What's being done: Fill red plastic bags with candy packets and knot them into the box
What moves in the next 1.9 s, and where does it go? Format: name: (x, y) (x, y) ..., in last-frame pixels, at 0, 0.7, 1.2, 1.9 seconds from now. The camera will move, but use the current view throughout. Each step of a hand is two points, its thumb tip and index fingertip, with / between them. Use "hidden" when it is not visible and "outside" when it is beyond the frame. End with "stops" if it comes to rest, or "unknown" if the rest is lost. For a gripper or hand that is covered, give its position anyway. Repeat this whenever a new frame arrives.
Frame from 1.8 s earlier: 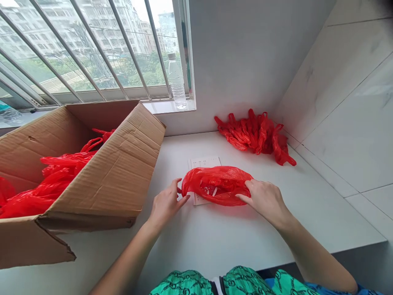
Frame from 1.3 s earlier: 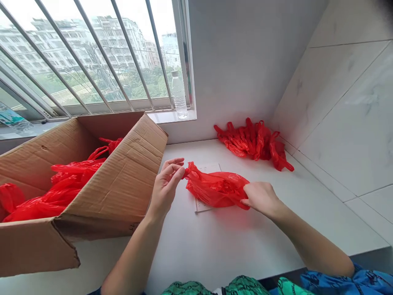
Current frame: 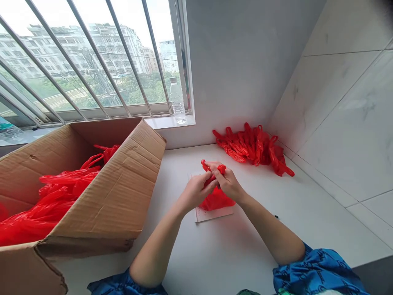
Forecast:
red plastic bag: (216, 195) (213, 192) (206, 195) (209, 200)
left hand: (216, 181)/(214, 188) (207, 168)/(217, 171) (190, 165)/(188, 159) (203, 194)/(204, 183)
right hand: (212, 167)/(204, 164) (215, 175)/(219, 176) (244, 201)/(254, 211) (204, 198)/(205, 175)

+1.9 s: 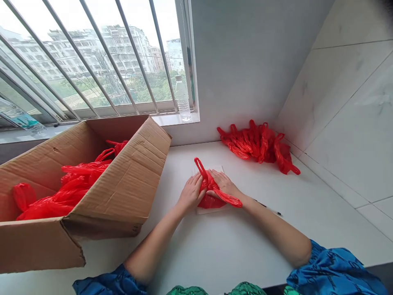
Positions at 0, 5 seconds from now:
red plastic bag: (284, 157) (275, 149)
left hand: (205, 187)/(206, 176) (175, 209)/(181, 203)
right hand: (206, 191)/(207, 169) (272, 141)/(270, 141)

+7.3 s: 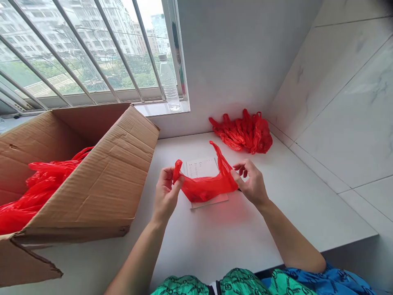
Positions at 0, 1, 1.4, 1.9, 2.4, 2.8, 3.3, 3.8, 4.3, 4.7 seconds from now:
red plastic bag: (208, 186) (208, 196) (210, 190) (207, 188) (207, 189) (205, 189) (205, 189) (212, 188) (210, 189) (208, 189)
red candy packet: hidden hidden hidden (207, 193) (207, 186) (203, 187) (206, 184) hidden hidden hidden
left hand: (182, 175)/(179, 172) (182, 206)/(183, 217) (202, 193)/(199, 190) (195, 192)/(193, 182) (206, 191)/(204, 189) (211, 194)/(204, 182) (209, 189)/(202, 194) (199, 189)/(200, 185) (199, 195)/(199, 184) (204, 189)/(204, 185)
right hand: (235, 171)/(237, 171) (214, 199)/(220, 195) (214, 199)/(217, 184) (223, 194)/(216, 177) (214, 181)/(212, 181) (208, 185)/(209, 191) (211, 182)/(214, 190) (228, 185)/(231, 187) (226, 194)/(228, 190) (210, 189)/(212, 179)

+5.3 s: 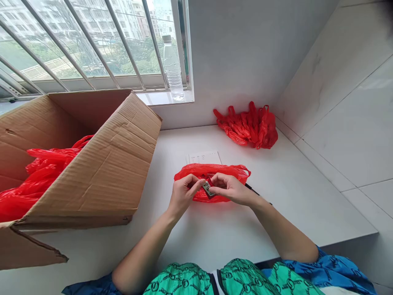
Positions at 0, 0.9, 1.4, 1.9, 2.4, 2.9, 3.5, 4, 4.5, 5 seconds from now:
red plastic bag: (212, 180) (212, 183) (208, 181) (208, 181) (209, 181) (209, 170) (216, 175) (214, 177) (212, 178) (209, 179)
dark red candy packet with white label: (208, 189) (216, 176) hidden hidden hidden hidden hidden hidden hidden hidden
left hand: (204, 180)/(199, 189) (201, 183)/(202, 182) (198, 180)/(199, 180) (188, 178)/(184, 168) (177, 193)/(174, 189) (149, 142)/(121, 129) (219, 161)/(207, 136) (210, 161)/(208, 150) (204, 153)/(214, 151) (183, 145)/(186, 143)
right hand: (210, 189)/(210, 188) (221, 174)/(219, 168) (214, 182)/(211, 179) (233, 169)/(231, 164) (246, 165)/(249, 170) (264, 125)/(255, 110) (221, 140)/(209, 138) (212, 160)/(211, 155) (216, 157)/(212, 160) (242, 194)/(238, 196)

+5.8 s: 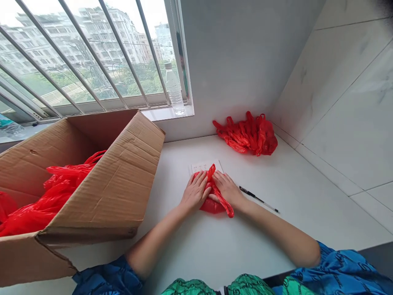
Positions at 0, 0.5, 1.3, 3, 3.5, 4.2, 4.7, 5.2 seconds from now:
red plastic bag: (212, 195) (212, 196) hidden (80, 170) stops
red plastic bag: (267, 137) (267, 137) (267, 137) (267, 134) (281, 132) (215, 184) (218, 190) (211, 183)
right hand: (210, 194)/(209, 176) (209, 196)/(209, 178) (224, 208)/(222, 213) (258, 145)/(257, 144) (284, 122)/(281, 122) (227, 174)/(224, 172) (221, 188)/(211, 174) (236, 175)/(236, 176)

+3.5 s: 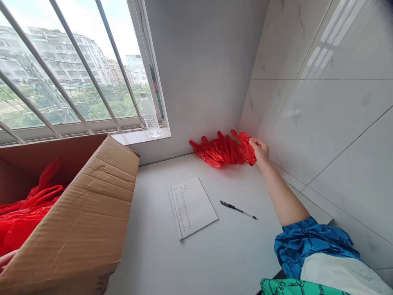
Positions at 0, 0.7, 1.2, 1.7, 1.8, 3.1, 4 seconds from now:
red plastic bag: (247, 149) (199, 206) (202, 210) (194, 204) (196, 208) (206, 205) (201, 211)
right hand: (248, 141)/(246, 141) (209, 193)/(206, 191) (205, 208)/(194, 195) (217, 191)/(218, 193) (213, 200)/(211, 195) (233, 186)/(234, 174) unknown

